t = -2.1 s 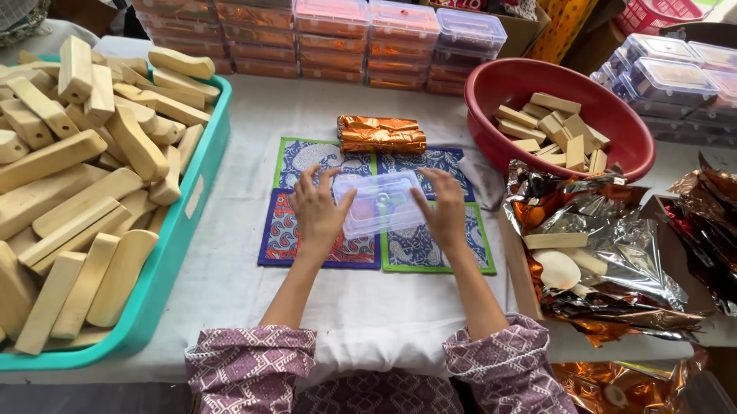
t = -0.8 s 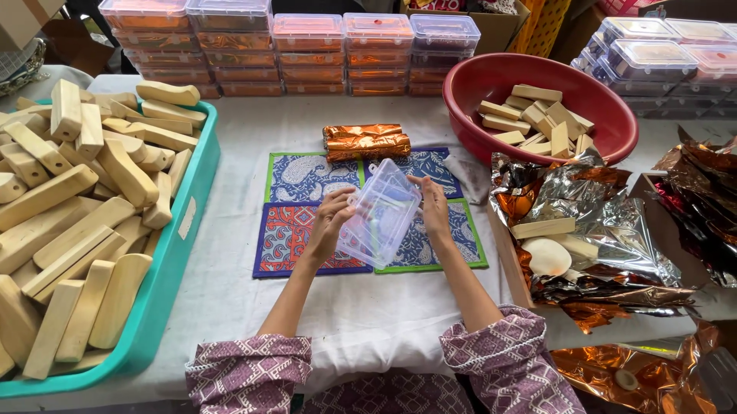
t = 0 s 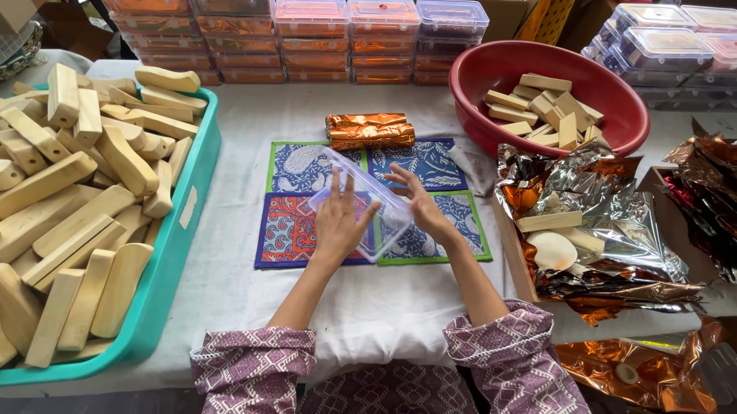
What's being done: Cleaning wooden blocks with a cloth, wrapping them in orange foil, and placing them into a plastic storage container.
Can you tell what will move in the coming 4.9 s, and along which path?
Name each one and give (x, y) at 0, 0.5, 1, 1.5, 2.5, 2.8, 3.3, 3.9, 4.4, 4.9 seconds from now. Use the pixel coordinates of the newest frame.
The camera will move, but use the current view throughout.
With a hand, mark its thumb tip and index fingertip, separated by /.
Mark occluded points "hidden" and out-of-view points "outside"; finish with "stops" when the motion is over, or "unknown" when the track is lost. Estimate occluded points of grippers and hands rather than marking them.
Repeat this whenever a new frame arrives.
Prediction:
clear plastic hinged container: (363, 209) (389, 196) (398, 197) (397, 194) stops
grey-white cloth: (474, 168) (474, 168) (478, 168) (461, 142) (392, 199) (394, 200) (395, 202) (407, 202) (366, 201) (367, 218)
left hand: (381, 209)/(352, 168) (374, 212)/(351, 186) (355, 203)/(357, 191) (359, 205)/(348, 183) (357, 204)/(352, 184) stops
right hand: (415, 202)/(391, 169) (422, 179)/(432, 175) (451, 170)/(455, 166) (458, 168)/(465, 155) (393, 203)/(403, 210) (402, 204)/(404, 203) (400, 215)/(400, 206) (411, 206)/(411, 193) (372, 208)/(362, 203) (380, 226)/(372, 227)

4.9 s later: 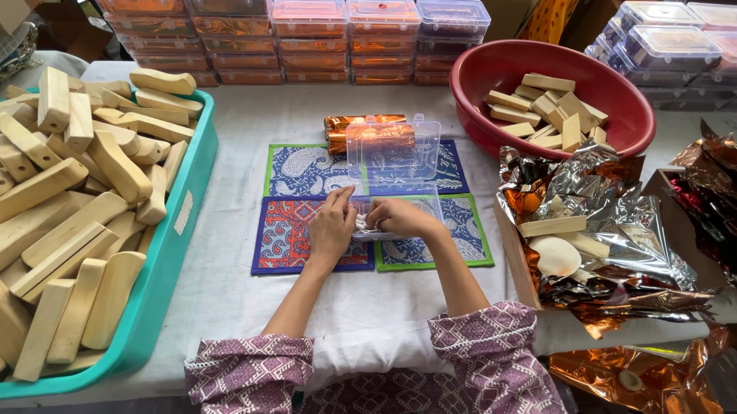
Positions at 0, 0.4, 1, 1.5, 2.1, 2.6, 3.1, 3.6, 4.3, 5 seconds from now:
grey-white cloth: (365, 221) (397, 218) (363, 205) (392, 207) (390, 216) (362, 214) (403, 205) (374, 224) (366, 210) (462, 148)
right hand: (378, 228)/(370, 229) (419, 223)/(408, 226) (376, 218)/(364, 211) (405, 209)/(399, 203) (405, 223)/(403, 220) (367, 219)/(359, 211) (411, 200)/(407, 199) (387, 226)/(383, 223) (375, 216)/(365, 207) (458, 169)/(460, 156)

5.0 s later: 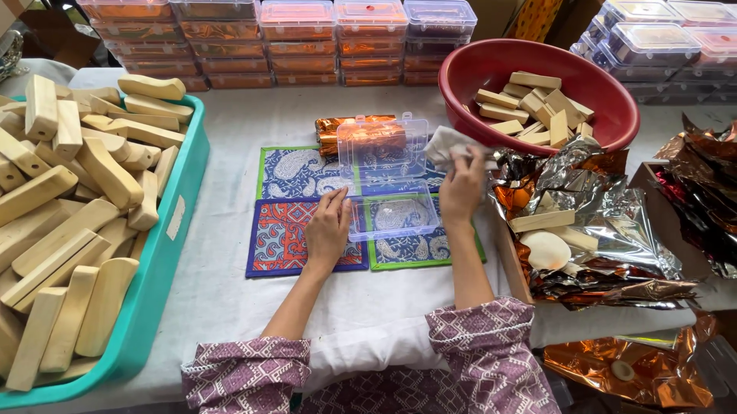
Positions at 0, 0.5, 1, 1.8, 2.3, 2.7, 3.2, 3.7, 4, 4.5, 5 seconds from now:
clear plastic hinged container: (387, 189) (388, 185) (387, 188) (382, 190) (375, 195) stops
grey-white cloth: (453, 147) (458, 162) stops
orange foil-wrapped block: (362, 140) (362, 140) (362, 140) (356, 139) (303, 127) (367, 168) (373, 170) (376, 180) (376, 204) (370, 219) (377, 225)
left hand: (348, 202)/(346, 190) (347, 201)/(338, 184) (323, 162)/(325, 140) (353, 157)/(348, 122) (311, 148)/(279, 148) (366, 192)/(335, 175) (375, 195)/(350, 171) (365, 188)/(357, 173) (349, 184)/(326, 165) (340, 183)/(337, 180) (389, 224)/(377, 219)
right hand: (450, 168)/(451, 155) (427, 163)/(439, 148) (433, 161)/(450, 139) (410, 183)/(435, 163) (407, 181)/(432, 157) (395, 171)/(403, 150) (396, 176)/(391, 181) (401, 177)/(399, 178) (394, 194)/(393, 191) (387, 206)/(389, 199) (387, 210)/(392, 201)

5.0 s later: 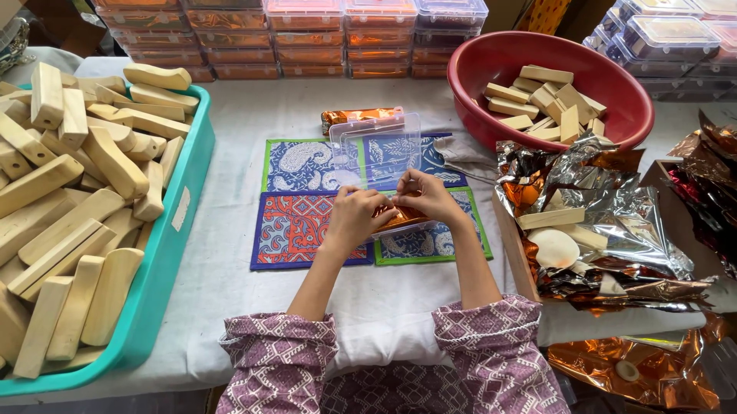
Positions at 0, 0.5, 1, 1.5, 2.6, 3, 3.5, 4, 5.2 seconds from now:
left hand: (398, 213)/(385, 207) (399, 234)/(388, 199) (387, 229)/(375, 187) (386, 228)/(375, 188) (347, 215)/(342, 176) (342, 208)/(322, 163) (342, 200)/(325, 158) (341, 220)/(337, 172) (380, 230)/(358, 207)
right hand: (396, 199)/(400, 190) (396, 196)/(398, 186) (404, 194)/(404, 185) (415, 197)/(409, 183) (393, 203)/(391, 197) stops

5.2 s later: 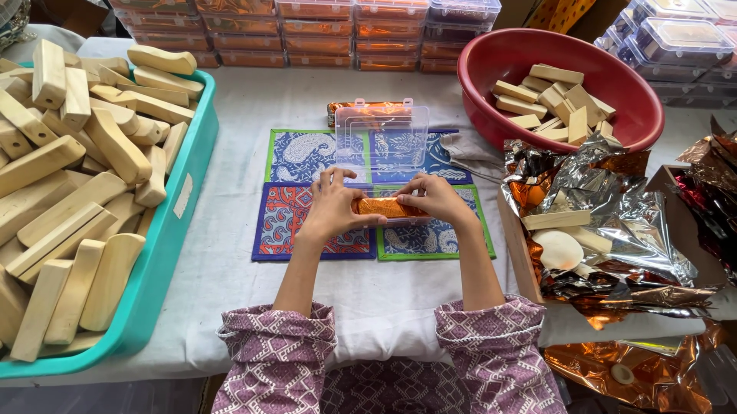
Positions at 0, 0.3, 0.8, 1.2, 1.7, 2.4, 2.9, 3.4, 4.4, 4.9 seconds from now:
orange foil-wrapped block: (370, 114) (370, 114) (370, 114) (368, 115) (371, 119) (310, 74) (363, 150) (368, 146) (376, 157) (395, 176)
left hand: (383, 227)/(362, 202) (374, 194)/(366, 186) (319, 137)/(319, 137) (339, 117)/(333, 98) (361, 120)/(360, 111) (321, 105)/(310, 87) (370, 169)/(363, 155) (371, 170)/(362, 153) (382, 178)/(379, 162) (373, 175)/(369, 164)
right hand: (398, 201)/(395, 196) (398, 201)/(395, 196) (397, 201)/(393, 196) (398, 201)/(394, 197) (398, 203)/(394, 200) (390, 186)/(394, 172) (431, 182)/(395, 148) (394, 174)/(393, 165) (417, 162)/(413, 156) (431, 168)/(426, 161)

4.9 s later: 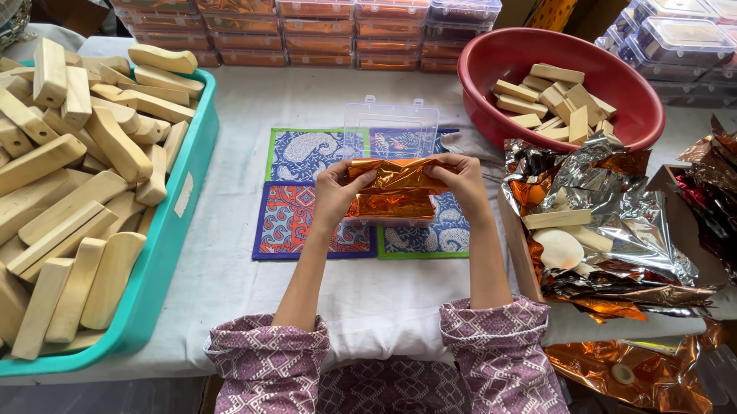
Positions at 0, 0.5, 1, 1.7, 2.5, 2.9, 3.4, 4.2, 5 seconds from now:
orange foil-wrapped block: (394, 175) (391, 177) (387, 183) (391, 184) (387, 188) stops
left hand: (372, 174)/(368, 164) (363, 176)/(360, 170) (360, 177)/(355, 160) (373, 186)/(375, 177) (374, 187)/(369, 179) (374, 187)/(369, 180) (373, 187)/(368, 181) (372, 187)/(368, 181) (347, 195)/(345, 187)
right hand: (430, 167)/(424, 160) (416, 175)/(412, 167) (409, 180)/(409, 166) (410, 176)/(414, 158) (413, 173)/(407, 171) (415, 174)/(416, 164) (422, 176)/(420, 167) (420, 165)/(416, 160) (413, 178)/(408, 177)

